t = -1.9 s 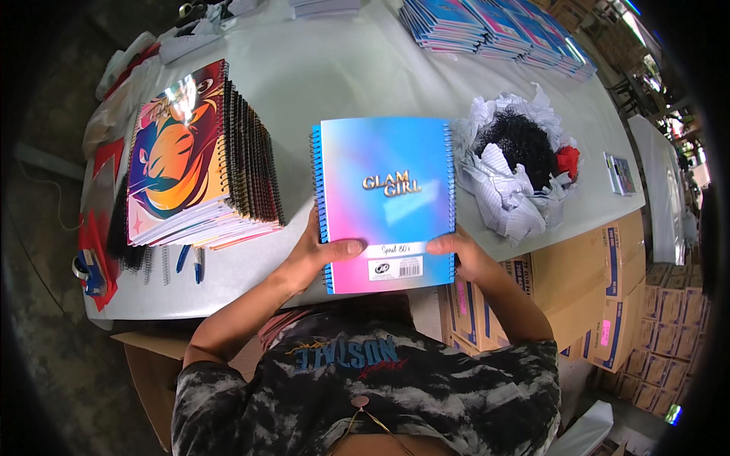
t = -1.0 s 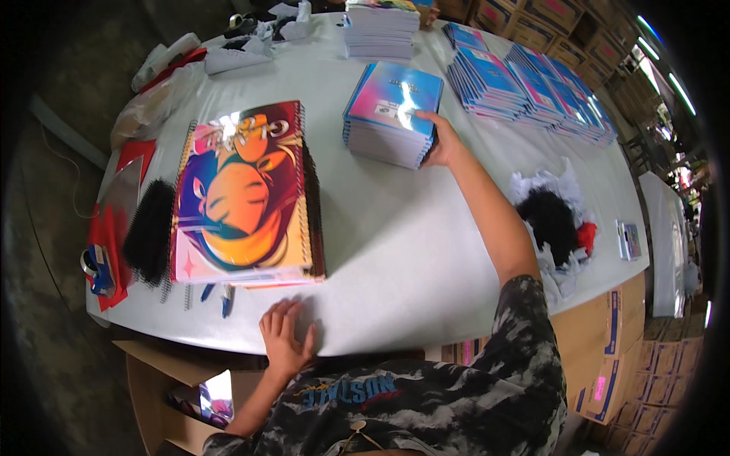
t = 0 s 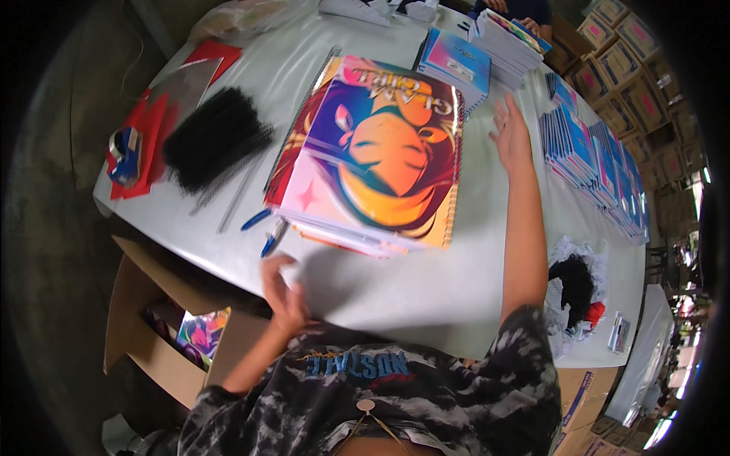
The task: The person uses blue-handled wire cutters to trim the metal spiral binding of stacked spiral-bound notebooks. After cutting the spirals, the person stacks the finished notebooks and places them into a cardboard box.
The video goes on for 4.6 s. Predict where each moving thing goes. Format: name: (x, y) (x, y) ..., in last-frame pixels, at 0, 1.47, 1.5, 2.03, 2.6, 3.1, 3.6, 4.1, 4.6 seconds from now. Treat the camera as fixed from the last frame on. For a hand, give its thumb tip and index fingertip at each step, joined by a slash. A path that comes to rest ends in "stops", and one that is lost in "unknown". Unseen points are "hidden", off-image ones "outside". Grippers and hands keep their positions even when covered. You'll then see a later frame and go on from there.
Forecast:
blue-handled wire cutters: (267, 229) (289, 210) (291, 211) (343, 269) (352, 265) (342, 263) (346, 261) (345, 258) (346, 255)
left hand: (298, 282)/(287, 259) (301, 223)/(285, 195) (303, 225)/(287, 198) (348, 240)/(390, 255) (358, 251)/(396, 264) (348, 235)/(378, 259) (350, 231)/(387, 256) (348, 230)/(388, 255) (344, 233)/(381, 258)
right hand: (509, 97)/(505, 93) (656, 199)/(639, 150) (669, 194)/(643, 124) (361, 201)/(372, 182) (366, 194)/(372, 182) (368, 197)/(368, 188) (369, 192)/(364, 185) (352, 198)/(361, 191) (363, 195)/(371, 185)

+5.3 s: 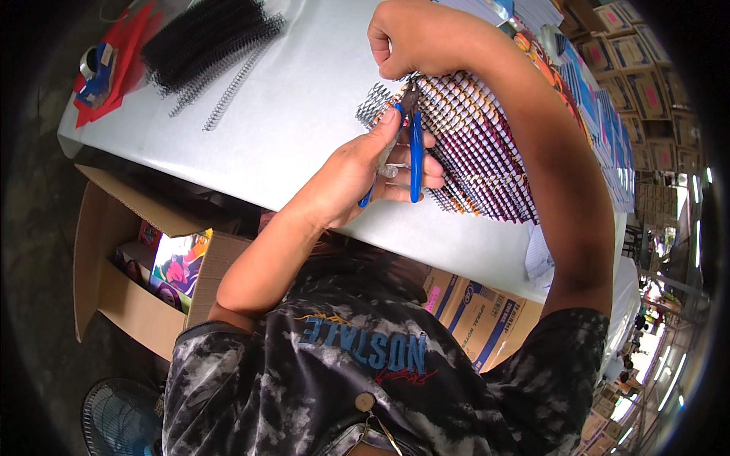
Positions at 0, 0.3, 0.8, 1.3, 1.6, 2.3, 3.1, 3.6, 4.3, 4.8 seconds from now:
blue-handled wire cutters: (401, 137) (399, 148) (403, 134) (399, 128) (411, 133) (420, 124) (417, 141) (340, 186) (376, 160) (390, 147)
left hand: (386, 106)/(428, 145) (384, 111)/(427, 154) (386, 94)/(436, 139) (380, 88)/(426, 137) (392, 94)/(442, 140) (384, 89)/(453, 147) (387, 96)/(443, 153) (325, 158)/(359, 183) (353, 133)/(401, 163) (370, 120)/(422, 155)
right hand: (397, 71)/(394, 61) (396, 68)/(393, 58) (386, 58)/(386, 53) (380, 57)/(384, 52) (373, 52)/(381, 48) (371, 37)/(365, 39) (338, 3)/outside (638, 195)/(637, 194) (560, 156)/(592, 125) (457, 137)/(490, 64)

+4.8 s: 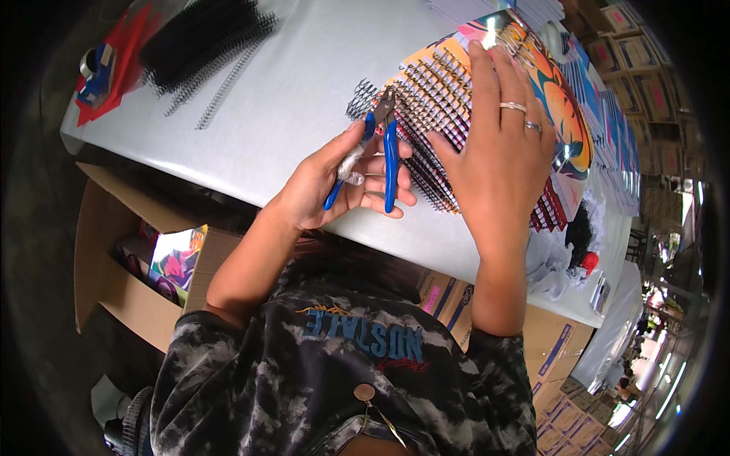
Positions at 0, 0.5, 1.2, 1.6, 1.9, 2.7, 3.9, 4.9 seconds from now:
blue-handled wire cutters: (374, 144) (363, 145) (365, 123) (362, 124) (364, 148) (371, 142) (381, 109) (406, 102)
left hand: (352, 116)/(409, 152) (352, 111)/(403, 150) (375, 131)/(365, 140) (373, 130)/(357, 136) (357, 112)/(409, 156) (362, 102)/(417, 151) (390, 110)/(398, 133) (391, 102)/(417, 127)
right hand: (444, 133)/(474, 55) (448, 136)/(479, 52) (431, 139)/(466, 52) (429, 140)/(436, 52) (434, 116)/(461, 43) (432, 101)/(464, 38) (446, 96)/(487, 43) (457, 91)/(494, 69)

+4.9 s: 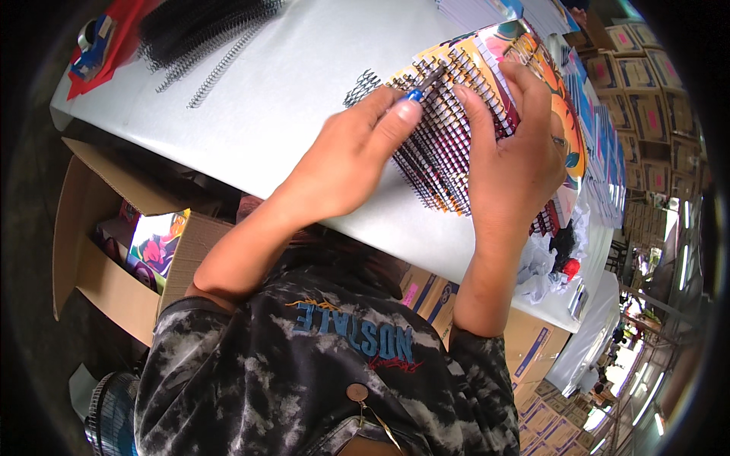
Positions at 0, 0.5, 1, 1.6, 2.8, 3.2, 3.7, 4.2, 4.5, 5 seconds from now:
stack of purple and orange illustrated spiral notebooks: (496, 114) (496, 114) (496, 114) (495, 128) (481, 86) (490, 98) (483, 95) (516, 124) (547, 208) (496, 210)
stack of red and yellow spiral notebooks: (422, 171) (422, 171) (422, 171) (403, 142) (404, 83) stops
blue-handled wire cutters: (415, 93) (408, 121) (288, 81) (258, 102) stops
left hand: (399, 92)/(418, 120) (395, 66)/(446, 131) (302, 100)/(278, 76) (415, 159)/(360, 109) (461, 68)/(406, 30) (503, 84)/(440, 27) (460, 30)/(393, 15) (568, 107)/(476, 48) (522, 236)/(537, 111) (432, 243)/(462, 159)
right hand: (465, 89)/(505, 72) (474, 88)/(498, 92) (639, 140)/(632, 116) (540, 119)/(507, 88) (579, 122)/(540, 91) (572, 138)/(541, 105) (560, 128)/(536, 99) (545, 166)/(527, 134) (510, 253)/(519, 217) (448, 263)/(460, 238)

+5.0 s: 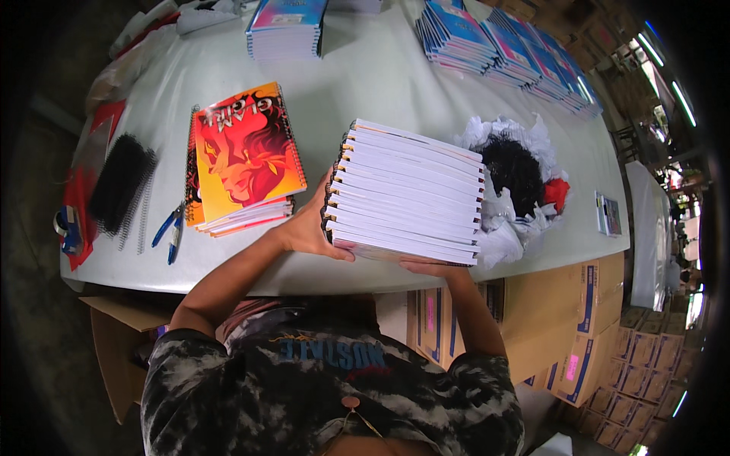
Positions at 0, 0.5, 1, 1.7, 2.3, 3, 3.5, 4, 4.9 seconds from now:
stack of blue and pink spiral notebooks: (285, 26) (285, 26) (285, 26) (285, 26) (285, 26) (308, 16) (326, 19) stops
stack of purple and orange illustrated spiral notebooks: (405, 194) (392, 118) (383, 33) (389, 25) (391, 23) (390, 25) (399, 29) (399, 24) (392, 33)
stack of red and yellow spiral notebooks: (243, 157) (243, 157) (243, 157) (243, 157) (243, 157) (243, 157) (243, 157) (243, 157) (287, 166)
left hand: (351, 263)/(346, 172) (359, 142)/(334, 137) (382, 214)/(371, 169) (391, 221)/(393, 186) (227, 69)/(220, 43) (286, 57)/(273, 49) (293, 63)/(297, 48) (249, 50)/(255, 35) (272, 179)/(241, 174)
right hand: (406, 268)/(403, 239) (427, 135)/(411, 128) (408, 32)/(395, 38) (438, 16)/(423, 35) (404, 64)/(429, 57) (410, 65)/(423, 58) (412, 67)/(431, 58) (415, 62)/(437, 53) (320, 149)/(311, 127)

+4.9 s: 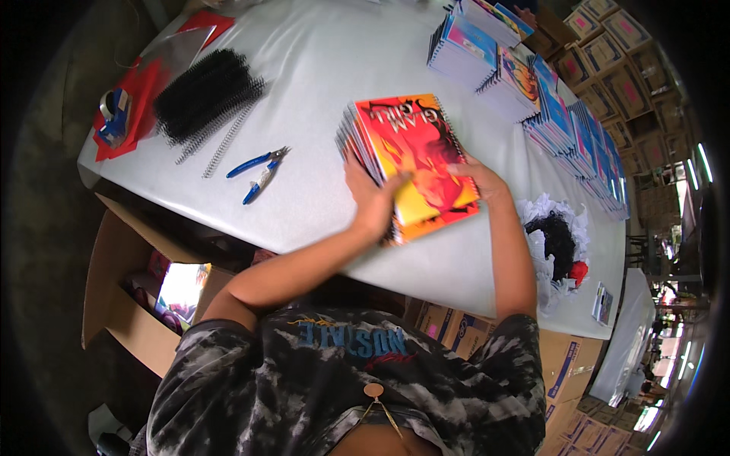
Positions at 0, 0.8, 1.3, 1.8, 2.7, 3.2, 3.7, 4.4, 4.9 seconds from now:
stack of red and yellow spiral notebooks: (411, 165) (423, 186) (419, 185) (430, 183) (425, 183) (429, 189) stops
blue-handled wire cutters: (260, 171) (260, 171) (260, 171) (260, 171) (260, 171) (260, 171) (260, 171) (325, 223) (345, 226)
left hand: (404, 171)/(357, 149) (386, 118)/(393, 139) (368, 166)/(381, 172) (357, 176)/(359, 165) (356, 158)/(350, 142) (346, 171)/(356, 184) (323, 152)/(322, 152) (325, 215)/(349, 215) (341, 207)/(364, 225)
right hand: (448, 167)/(433, 141) (471, 255)/(458, 227) (481, 209)/(462, 188) (467, 245)/(489, 212) (475, 258)/(494, 222) (474, 256)/(477, 228) (482, 268)/(504, 249) (348, 189)/(351, 174) (342, 186)/(347, 174)

